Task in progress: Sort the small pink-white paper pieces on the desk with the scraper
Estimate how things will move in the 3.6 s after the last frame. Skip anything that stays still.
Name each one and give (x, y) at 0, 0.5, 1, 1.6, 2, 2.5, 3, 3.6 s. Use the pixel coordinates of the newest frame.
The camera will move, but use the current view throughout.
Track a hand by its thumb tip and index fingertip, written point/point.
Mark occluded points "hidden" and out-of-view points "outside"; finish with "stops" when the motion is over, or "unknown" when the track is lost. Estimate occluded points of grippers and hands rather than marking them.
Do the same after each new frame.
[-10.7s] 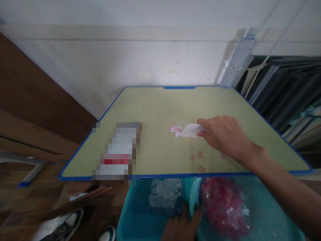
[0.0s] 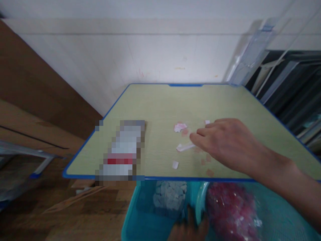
white plastic scraper: (188, 147) (184, 135) (177, 142) (198, 183) (191, 158) (212, 152) (167, 151) hidden
small white paper square: hidden (180, 140) (176, 142) (170, 145) stops
right hand: (203, 137)/(199, 143) (190, 131)/(192, 135) (190, 130)/(187, 133) (210, 165)/(209, 172) (206, 148)/(202, 155) (217, 147)/(216, 146) (176, 143)/(182, 145) unknown

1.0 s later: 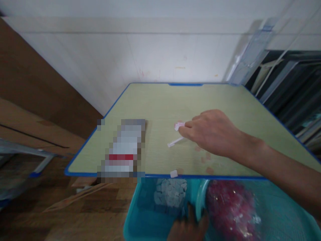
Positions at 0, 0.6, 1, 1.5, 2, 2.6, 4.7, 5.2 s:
white plastic scraper: (178, 141) (199, 180) (191, 156) (212, 150) (168, 149) hidden (262, 133) (246, 135)
pile of pink and white paper pieces: hidden (203, 135) (203, 135) (203, 135) (203, 135) (203, 135) (235, 132) (233, 131)
cluster of translucent pink paper pieces: (207, 159) (207, 159) (207, 159) (207, 159) (207, 159) (207, 159) (239, 154) (242, 156)
left hand: (199, 225)/(205, 213) (195, 231)/(206, 214) (193, 229)/(206, 213) (201, 224)/(206, 213) (201, 224)/(205, 213) (189, 230)/(204, 213) unknown
right hand: (191, 128)/(188, 132) (211, 162)/(210, 169) (207, 146)/(202, 153) (218, 145)/(217, 145) (177, 142)/(182, 143) unknown

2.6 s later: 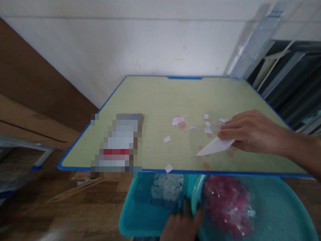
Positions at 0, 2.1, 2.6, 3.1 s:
white plastic scraper: hidden (261, 129) (245, 131) (243, 125)
pile of pink and white paper pieces: (209, 127) (229, 128) (226, 127) (221, 124)
cluster of translucent pink paper pieces: (206, 157) (231, 150) (235, 152) (245, 158)

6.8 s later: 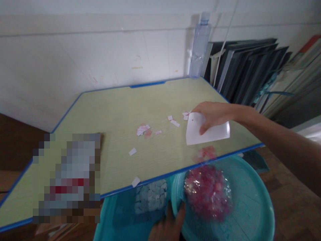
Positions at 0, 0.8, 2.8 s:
white plastic scraper: (207, 129) (210, 145) (157, 145)
cluster of translucent pink paper pieces: (206, 154) (209, 165) hidden
left hand: (169, 234)/(183, 204) outside/(183, 204) (178, 221)/(189, 203)
right hand: (203, 132)/(197, 125) (204, 150)/(194, 137) (147, 146)/(143, 135)

